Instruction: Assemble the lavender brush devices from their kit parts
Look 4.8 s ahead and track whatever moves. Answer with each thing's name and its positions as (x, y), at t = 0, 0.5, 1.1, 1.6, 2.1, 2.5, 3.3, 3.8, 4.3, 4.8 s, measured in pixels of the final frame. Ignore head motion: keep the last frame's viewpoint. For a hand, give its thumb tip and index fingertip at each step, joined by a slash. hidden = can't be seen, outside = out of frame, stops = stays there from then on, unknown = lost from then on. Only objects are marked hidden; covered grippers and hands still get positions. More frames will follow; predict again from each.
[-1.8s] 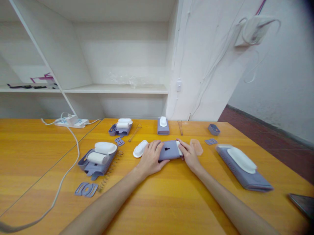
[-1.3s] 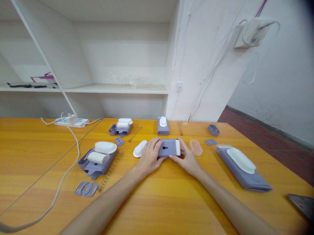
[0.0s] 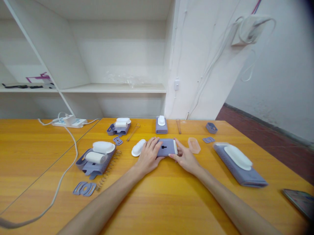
lavender brush housing with keyhole slots: (164, 147) (164, 146) (167, 148) (167, 147) (176, 141) (180, 147) (166, 148) (149, 136) (157, 141) (158, 141)
white roller: (175, 146) (176, 148) hidden hidden hidden hidden hidden (168, 151) (173, 147) (172, 147)
left hand: (163, 156)/(164, 142) (164, 155)/(162, 141) (161, 157)/(169, 156) (162, 156)/(172, 153) (164, 160)/(174, 162) (164, 156)/(166, 149) (166, 158)/(160, 145) (149, 138)/(145, 134) (158, 144)/(154, 138) (159, 145)/(155, 138)
right hand: (170, 154)/(172, 140) (179, 144)/(174, 143) (183, 140)/(171, 143) (182, 141)/(171, 144) (185, 141)/(175, 143) (186, 141)/(177, 141) (176, 143)/(171, 146) (170, 152)/(168, 149) (173, 147)/(176, 139) (171, 148)/(173, 139)

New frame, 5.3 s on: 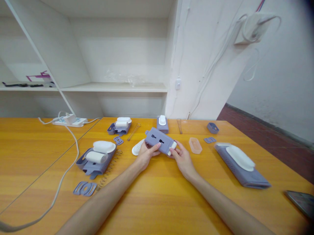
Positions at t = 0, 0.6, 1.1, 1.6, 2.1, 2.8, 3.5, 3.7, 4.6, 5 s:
white roller: (173, 148) (172, 148) (172, 149) (172, 149) (168, 142) (168, 141) (167, 141) (168, 141) (168, 141) (171, 144)
translucent plastic cap: (195, 146) (195, 146) (195, 146) (195, 146) (195, 146) (193, 140) (186, 143) (185, 143) (167, 154) (169, 152)
left hand: (159, 144)/(155, 137) (159, 143)/(155, 137) (159, 144)/(155, 137) (159, 144)/(156, 136) (154, 139)/(152, 135) (153, 139)/(151, 135) (153, 139)/(150, 135) (153, 139)/(151, 135) (153, 139)/(151, 134) (156, 141)/(153, 134)
right hand: (171, 148)/(173, 140) (165, 155)/(171, 142) (166, 156)/(170, 146) (167, 155)/(172, 140) (171, 151)/(169, 152) (187, 146)/(195, 137) (185, 147)/(191, 138) (185, 147)/(190, 138) (166, 158)/(166, 148) (168, 152)/(170, 145)

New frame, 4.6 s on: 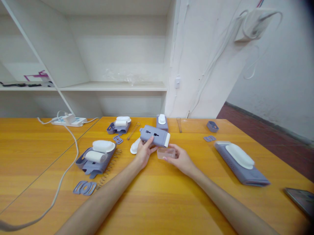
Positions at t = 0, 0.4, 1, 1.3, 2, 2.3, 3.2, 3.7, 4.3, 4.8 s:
lavender brush housing with keyhole slots: (154, 136) (157, 138) (158, 139) (159, 139) (158, 138) (160, 140) (158, 140) (165, 142) (164, 146) (164, 146)
white roller: (167, 140) (170, 143) (171, 146) (172, 145) (172, 145) (172, 148) hidden hidden hidden hidden
translucent plastic cap: (166, 153) (168, 151) (173, 148) (172, 148) (174, 147) (174, 148) (172, 148) (179, 144) (179, 145) (178, 146)
left hand: (152, 138)/(150, 133) (156, 140)/(153, 133) (157, 141)/(154, 135) (158, 142)/(155, 135) (157, 141)/(155, 136) (159, 143)/(156, 136) (157, 143)/(155, 137) (153, 138)/(153, 138) (159, 145)/(156, 140) (149, 141)/(149, 139)
right hand: (165, 157)/(166, 147) (168, 151)/(169, 143) (174, 142)/(174, 139) (176, 141)/(173, 139) (178, 141)/(175, 137) (176, 142)/(174, 137) (166, 158)/(172, 138) (174, 146)/(179, 134) (174, 145)/(180, 136) (173, 146)/(174, 140)

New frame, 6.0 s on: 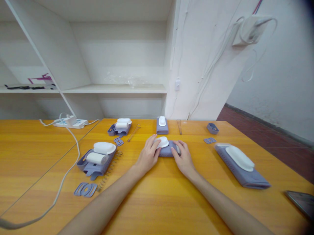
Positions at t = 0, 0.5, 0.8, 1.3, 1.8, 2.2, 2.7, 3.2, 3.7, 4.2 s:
left hand: (159, 148)/(163, 141) (158, 149)/(161, 140) (158, 149)/(161, 140) (158, 147)/(156, 139) (164, 153)/(154, 141) (163, 153)/(156, 142) (161, 154)/(157, 140) (162, 155)/(158, 141) stops
right hand: (173, 148)/(173, 142) (173, 148)/(173, 142) (173, 148)/(173, 141) (172, 150)/(171, 142) (170, 150)/(173, 142) (167, 153)/(172, 142) (167, 153)/(173, 141) (168, 154)/(172, 142) (169, 153)/(173, 142) (170, 151)/(171, 144)

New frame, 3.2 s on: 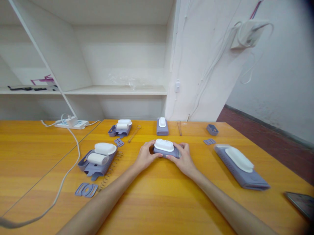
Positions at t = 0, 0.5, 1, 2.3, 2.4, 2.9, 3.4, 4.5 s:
lavender brush housing with keyhole slots: (166, 151) (166, 151) (167, 152) (167, 154) (167, 154) (164, 150) (161, 146) (158, 143)
translucent plastic cap: (179, 153) (179, 153) (181, 152) (179, 151) (179, 150) (175, 146) (172, 143) (171, 141)
white oval brush head: (164, 145) (164, 145) (165, 146) (165, 147) (165, 147) (162, 144) (158, 141) (157, 138)
small lavender slotted plate: (209, 142) (209, 142) (209, 142) (209, 142) (209, 142) (209, 142) (211, 141) (177, 151)
left hand: (162, 155)/(158, 142) (162, 155)/(158, 142) (163, 156)/(159, 144) (169, 160)/(157, 144) (169, 160)/(157, 143) (166, 156)/(154, 141) (158, 151)/(151, 139) (169, 162)/(172, 154)
right hand: (168, 155)/(172, 143) (169, 154)/(173, 143) (170, 152)/(171, 145) (173, 150)/(174, 141) (174, 149)/(174, 141) (175, 147)/(175, 141) (190, 144)/(197, 139) (179, 147)/(179, 141)

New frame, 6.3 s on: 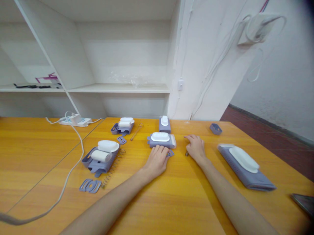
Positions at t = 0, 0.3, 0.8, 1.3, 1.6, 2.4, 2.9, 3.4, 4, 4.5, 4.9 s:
long metal coil spring: (187, 149) (187, 147) (182, 142) (180, 139) (178, 139) (176, 141) (177, 141) stops
left hand: (169, 156)/(169, 154) (163, 155)/(169, 152) (161, 154)/(166, 149) (167, 154)/(166, 152) stops
right hand: (191, 144)/(184, 137) (191, 144)/(184, 141) (188, 141)/(185, 141) (184, 138)/(186, 135) (185, 141)/(182, 134) (183, 143)/(179, 139) (183, 143)/(178, 135) (183, 143)/(178, 140) (178, 143)/(177, 141) (180, 144)/(176, 137) (181, 145)/(175, 141)

